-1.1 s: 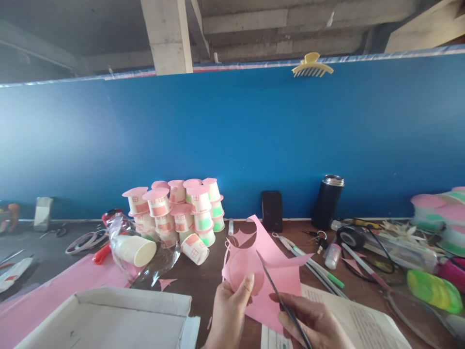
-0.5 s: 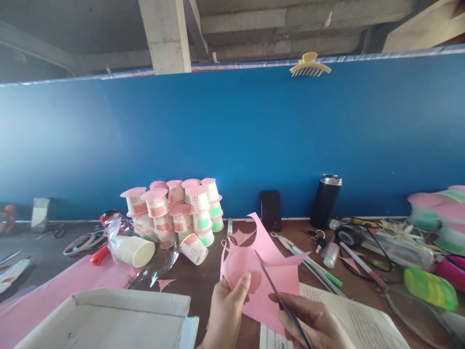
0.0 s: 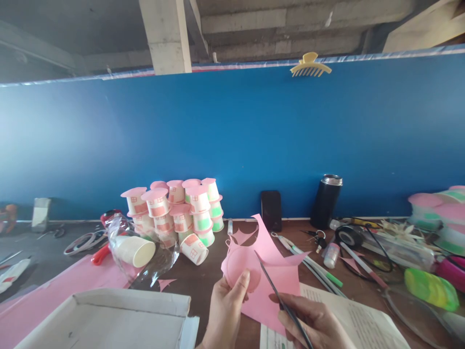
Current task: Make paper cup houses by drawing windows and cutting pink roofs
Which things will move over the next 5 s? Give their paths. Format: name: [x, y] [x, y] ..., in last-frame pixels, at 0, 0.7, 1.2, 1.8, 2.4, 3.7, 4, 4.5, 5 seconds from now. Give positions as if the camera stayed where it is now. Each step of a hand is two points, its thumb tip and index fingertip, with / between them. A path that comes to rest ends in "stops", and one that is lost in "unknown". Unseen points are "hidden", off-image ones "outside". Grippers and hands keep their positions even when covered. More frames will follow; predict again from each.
jagged pink paper offcut: [269, 248] [269, 250] [271, 253] [273, 254] [277, 255] [276, 252] stops

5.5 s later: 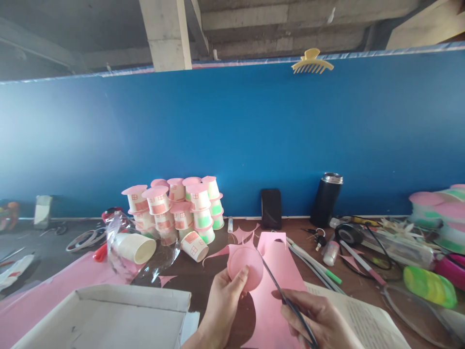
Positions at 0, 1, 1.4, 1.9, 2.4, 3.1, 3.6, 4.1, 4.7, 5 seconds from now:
pink paper circle: [245, 269] [244, 267] [239, 260] [234, 255] [239, 264] [247, 274] [248, 274] [248, 276] [247, 280] [247, 280]
jagged pink paper offcut: [272, 242] [249, 233] [239, 232] [234, 235] [243, 238] stops
left hand: [247, 264]/[247, 282] [244, 262]/[243, 282] [245, 265]/[244, 271] [239, 259]/[245, 259] [242, 266]/[238, 241] [251, 280]/[251, 259] [252, 281]/[253, 261] [254, 278]/[255, 260] [248, 268]/[249, 252] [248, 269]/[248, 253]
right hand: [280, 302]/[270, 296] [277, 300]/[270, 294] [281, 295]/[271, 286] [282, 300]/[269, 289] [279, 318]/[264, 298] [281, 306]/[267, 293] [280, 304]/[267, 293] [280, 305]/[265, 293] [277, 309]/[264, 298] [277, 308]/[263, 298]

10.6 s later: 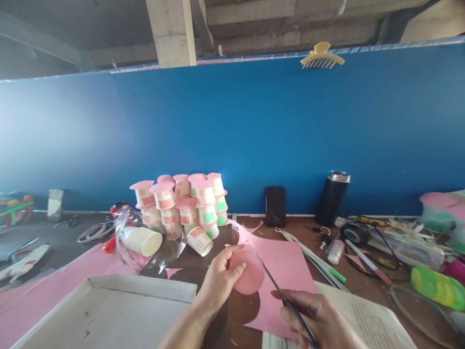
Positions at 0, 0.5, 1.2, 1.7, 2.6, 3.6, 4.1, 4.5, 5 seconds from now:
pink paper circle: [247, 271] [246, 270] [246, 265] [245, 263] [250, 267] [248, 265] [248, 264] [247, 262] [246, 260]
left hand: [246, 261]/[246, 245] [246, 260]/[246, 244] [241, 252]/[245, 251] [254, 263]/[250, 270] [259, 268]/[256, 280] [256, 265]/[254, 277] [254, 263]/[251, 275] [252, 262]/[250, 272] [249, 261]/[248, 271]
right hand: [276, 309]/[271, 299] [277, 311]/[270, 299] [275, 307]/[269, 296] [275, 300]/[267, 294] [277, 296]/[268, 288] [276, 299]/[268, 290] stops

